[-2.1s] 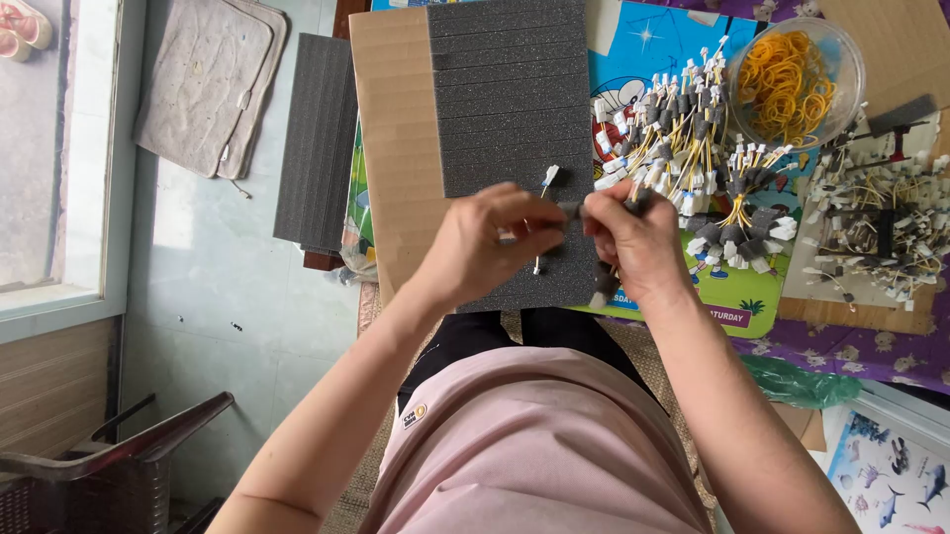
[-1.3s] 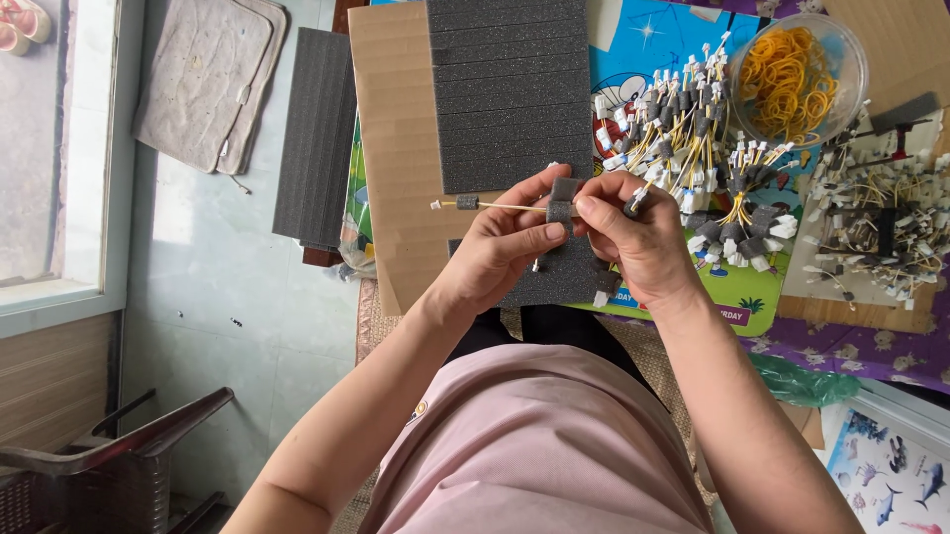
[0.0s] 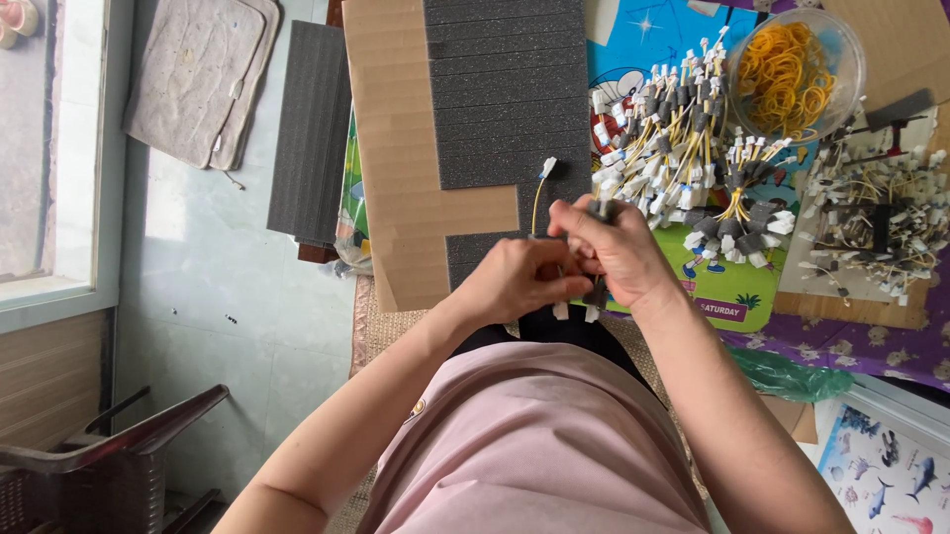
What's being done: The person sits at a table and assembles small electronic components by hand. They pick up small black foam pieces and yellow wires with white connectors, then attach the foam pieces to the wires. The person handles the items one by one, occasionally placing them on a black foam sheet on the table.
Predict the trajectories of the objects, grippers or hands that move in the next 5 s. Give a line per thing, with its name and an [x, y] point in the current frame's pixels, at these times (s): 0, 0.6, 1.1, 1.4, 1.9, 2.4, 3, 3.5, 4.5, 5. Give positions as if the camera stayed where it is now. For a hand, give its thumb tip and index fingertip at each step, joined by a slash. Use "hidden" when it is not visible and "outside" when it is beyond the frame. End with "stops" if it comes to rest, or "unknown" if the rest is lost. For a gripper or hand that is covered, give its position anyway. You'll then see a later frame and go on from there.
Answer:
bunch of foam-wrapped yellow wires: [598, 252] [576, 264] [581, 195] [585, 182] [600, 210] [602, 237] [607, 236] [621, 266] [619, 249] [611, 250]
yellow wire with white connectors: [534, 212] [534, 212] [513, 207] [497, 206] [468, 155] hidden hidden hidden [523, 216] [501, 255]
dark gray foam strip: [478, 242] [485, 241] [422, 201] [486, 222] [512, 223] [550, 192] [551, 198] [543, 227] [563, 200] [556, 216]
left hand: [581, 290]/[570, 279] [511, 255]/[508, 232] [401, 178]/[415, 162] [498, 205]/[502, 194] [528, 208]/[521, 183] [551, 201]/[538, 178] [538, 218]/[535, 208] [517, 208]/[541, 177] [549, 235]/[560, 165] [552, 233]/[558, 194]
right hand: [562, 213]/[566, 232] [550, 228]/[551, 242] [551, 157]/[561, 165] [550, 155]/[560, 160] [571, 164]/[574, 170] [577, 196]/[585, 198] [582, 193]/[589, 198] [580, 243]/[579, 244] [580, 220]/[589, 219] [582, 197]/[581, 214]

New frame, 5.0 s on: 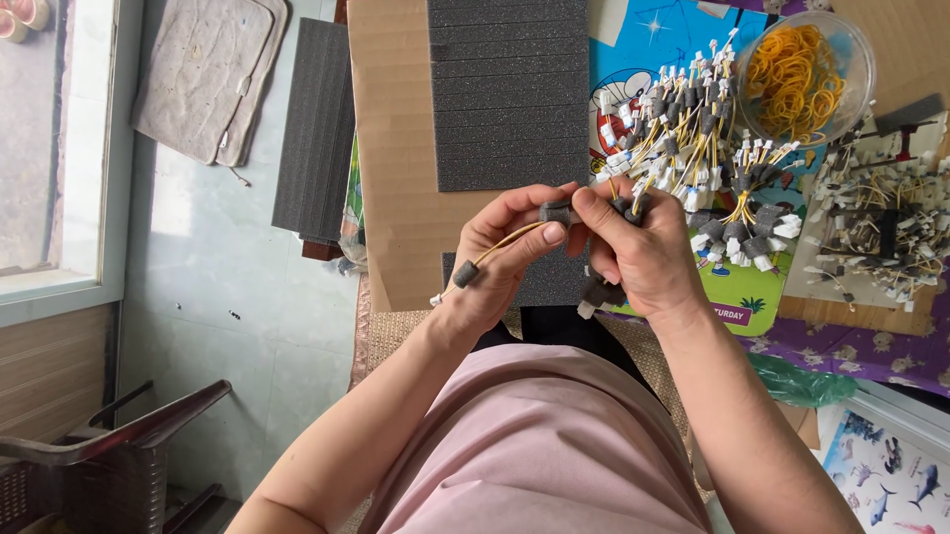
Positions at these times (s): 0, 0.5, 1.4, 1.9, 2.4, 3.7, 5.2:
bunch of foam-wrapped yellow wires: [612, 249] [607, 254] [590, 257] [565, 281] [698, 219] [632, 253] [618, 251]
yellow wire with white connectors: hidden hidden hidden hidden hidden [583, 220] [536, 181]
dark gray foam strip: hidden hidden [494, 253] [429, 242] [441, 241] [541, 231] [519, 247]
left hand: [552, 231]/[559, 192] [536, 205]/[546, 169] [507, 264]/[499, 228] [368, 191]/[400, 216] [435, 215]/[430, 169] [543, 226]/[551, 211] [532, 230]/[542, 185]
right hand: [583, 195]/[582, 213] [581, 200]/[575, 214] [563, 235]/[575, 249] [547, 270]/[558, 240] [684, 182]/[703, 179] [601, 214]/[597, 217] [605, 207]/[601, 198]

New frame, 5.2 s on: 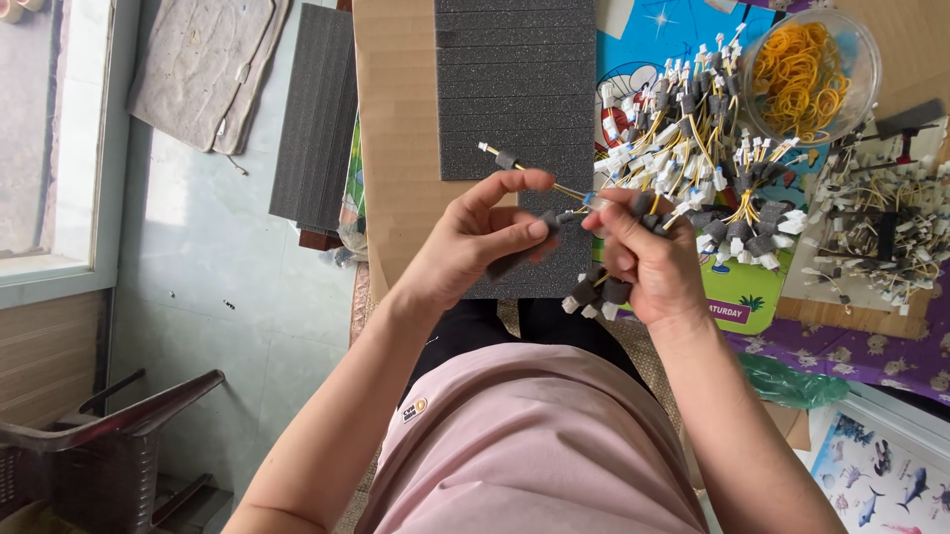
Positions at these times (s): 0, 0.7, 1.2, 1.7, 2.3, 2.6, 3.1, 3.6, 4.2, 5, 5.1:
bunch of foam-wrapped yellow wires: [623, 252] [607, 256] [615, 268] [623, 269] [610, 245] [613, 247] [613, 253] [616, 254] [606, 266] [565, 284] [566, 288]
yellow wire with white connectors: [543, 179] [537, 173] [506, 269] [534, 266] [526, 197] [530, 193] [497, 210] [499, 250] [576, 255] hidden hidden
dark gray foam strip: [524, 246] [557, 211] [541, 235] [557, 235] [570, 209] [573, 212] [555, 210] [567, 224] [573, 306] hidden hidden
dark gray foam strip: [477, 267] [477, 267] [477, 267] [477, 267] [477, 267] [477, 267] [477, 267] [477, 267] [477, 267] [432, 239] [387, 219]
left hand: [539, 229]/[550, 184] [553, 216]/[532, 191] [519, 225]/[540, 213] [539, 214]/[550, 167] [556, 252]/[561, 236] [559, 260]/[563, 242] [539, 237]/[545, 159] [562, 250]/[565, 199] [579, 299]/[572, 301] [378, 187]/[413, 215] [309, 180]/[362, 200]
right hand: [612, 208]/[608, 199] [574, 226]/[592, 223] [602, 232]/[592, 230] [589, 242]/[593, 241] [609, 199]/[606, 199] [610, 205]/[608, 205] [579, 233]/[585, 225] [595, 206]/[592, 220] [592, 216]/[568, 217] [543, 276]/[550, 245] [547, 271]/[548, 244]

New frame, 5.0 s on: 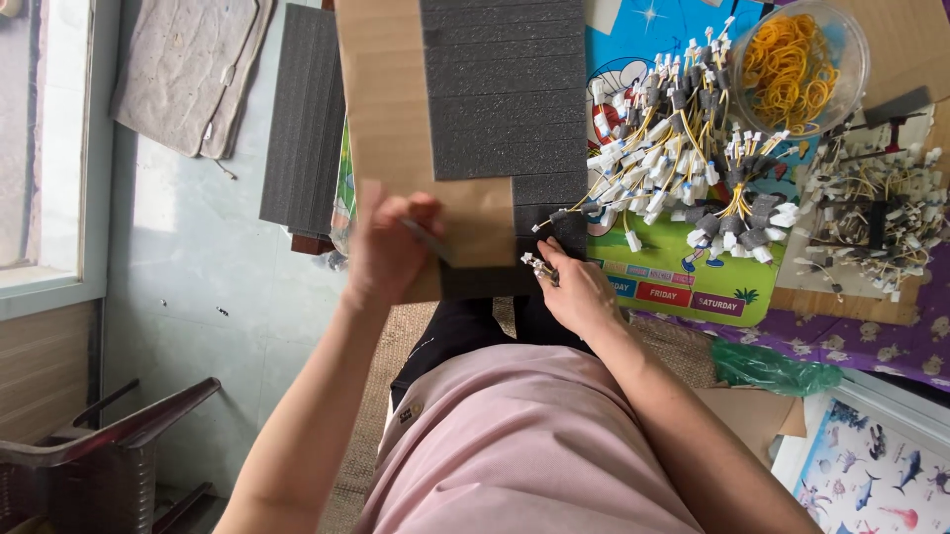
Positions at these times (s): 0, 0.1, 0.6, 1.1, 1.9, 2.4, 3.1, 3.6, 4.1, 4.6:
bunch of foam-wrapped yellow wires: [561, 283] [562, 287] [658, 174] [658, 145] [579, 198] [573, 237] [578, 239] [600, 240] [593, 271] [595, 239]
yellow wire with white connectors: hidden hidden hidden hidden [500, 217] [484, 178] [493, 183] [475, 215] [499, 290] [499, 229]
dark gray foam strip: [426, 240] [381, 221] [432, 234] [429, 238] [443, 263] [513, 216] [522, 207] [520, 217] [515, 234] [541, 233]
left hand: [371, 189]/[407, 216] [302, 182]/[355, 202] [400, 203]/[417, 195] [406, 208]/[423, 201] [411, 221]/[438, 218] [513, 230]/[505, 171] [519, 215]/[495, 198] [481, 224]/[517, 225] [485, 192]/[493, 188] [543, 292]/[541, 274]
right hand: [539, 276]/[545, 244] [542, 270]/[543, 244] [630, 166]/[599, 156] [618, 161]/[605, 163] [534, 212]/[533, 204] [542, 215]/[537, 205] [543, 223]/[538, 212] [576, 206]/[571, 200] [553, 257]/[548, 259] [565, 213]/[570, 219]

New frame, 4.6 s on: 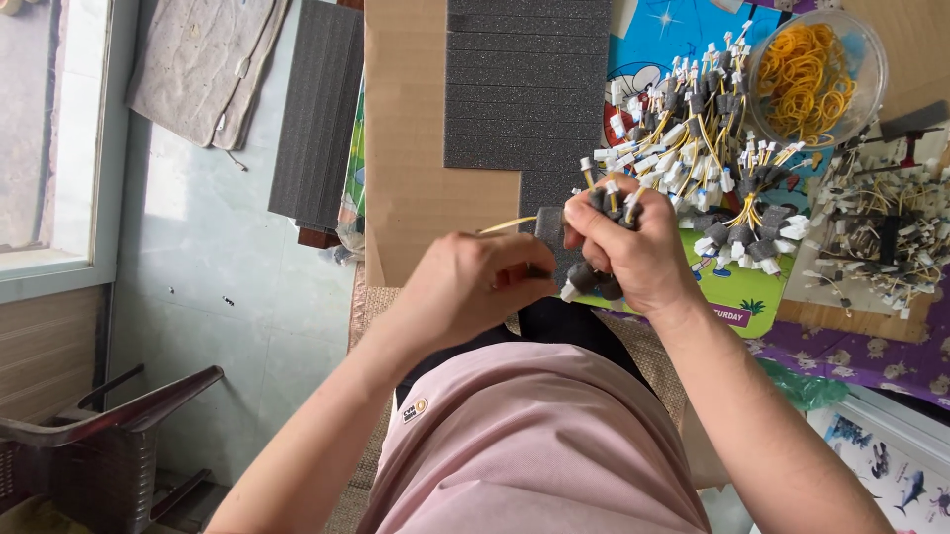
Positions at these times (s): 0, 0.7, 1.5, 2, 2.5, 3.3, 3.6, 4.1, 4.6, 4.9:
bunch of foam-wrapped yellow wires: [601, 237] [595, 250] [586, 261] [586, 262] [584, 266] [596, 259] [567, 295] [621, 270] [623, 258] [624, 267]
yellow wire with white connectors: [505, 225] [485, 231] [475, 252] [478, 255] [473, 253] hidden hidden hidden hidden hidden
dark gray foam strip: [548, 230] [542, 210] [540, 235] [546, 230] [539, 239] hidden hidden hidden hidden hidden
dark gray foam strip: [482, 267] [482, 267] [482, 267] [482, 267] [482, 267] [482, 267] [506, 273] [372, 188] [512, 241] [545, 268]
left hand: [548, 290]/[546, 272] [547, 257]/[557, 194] [546, 250]/[551, 215] [531, 228]/[549, 204] [545, 254]/[551, 221] [512, 288]/[507, 255] [498, 285]/[516, 255] [303, 171]/[332, 169] [471, 231]/[483, 209] [518, 255]/[532, 234]
right hand: [572, 211]/[576, 217] [563, 234]/[567, 232] [569, 214]/[564, 234] [568, 213]/[564, 227] [563, 214]/[552, 229] [565, 240]/[566, 232] [550, 281]/[548, 256] [608, 238]/[606, 235] [597, 236]/[604, 222] [601, 233]/[599, 236]

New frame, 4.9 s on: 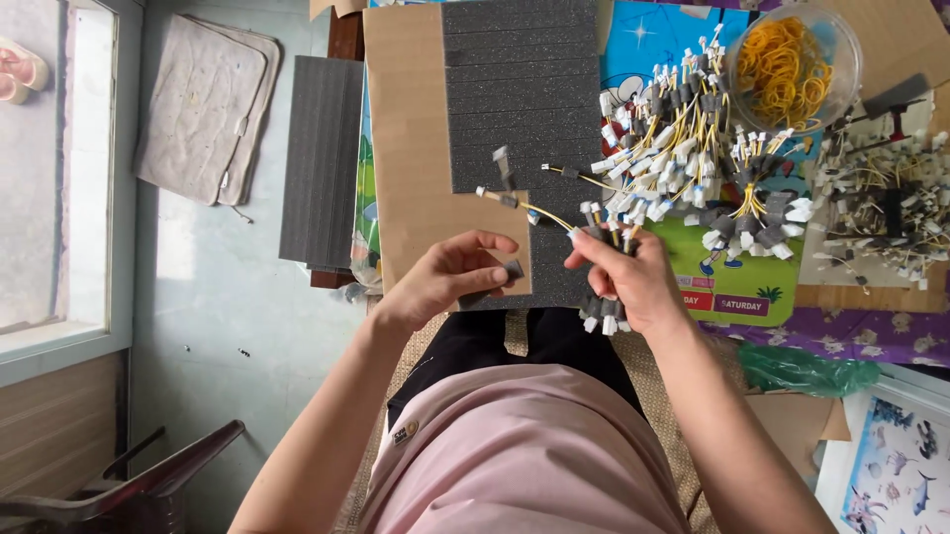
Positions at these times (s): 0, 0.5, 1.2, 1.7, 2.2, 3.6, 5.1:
bunch of foam-wrapped yellow wires: [606, 270] [629, 287] [593, 290] [589, 290] [599, 292] [597, 289] [579, 298]
yellow wire with white connectors: [534, 209] [571, 196] [512, 195] [524, 194] [484, 248] [489, 252] [537, 315]
yellow wire with white connectors: [508, 181] [478, 206] [509, 207] stops
dark gray foam strip: [493, 282] [492, 260] [558, 243] [547, 239] [543, 262] [542, 245] [534, 338]
left hand: [498, 270]/[511, 248] [496, 233]/[498, 237] [546, 253]/[547, 249] [539, 239]/[538, 232] [534, 284]/[548, 271] [543, 295]/[558, 236] [559, 313]/[546, 324]
right hand: [579, 240]/[579, 242] [625, 247]/[605, 256] [587, 236]/[567, 240] [570, 256]/[554, 239] [589, 248]/[574, 248] [579, 258]/[570, 252] [546, 269]/[525, 246]

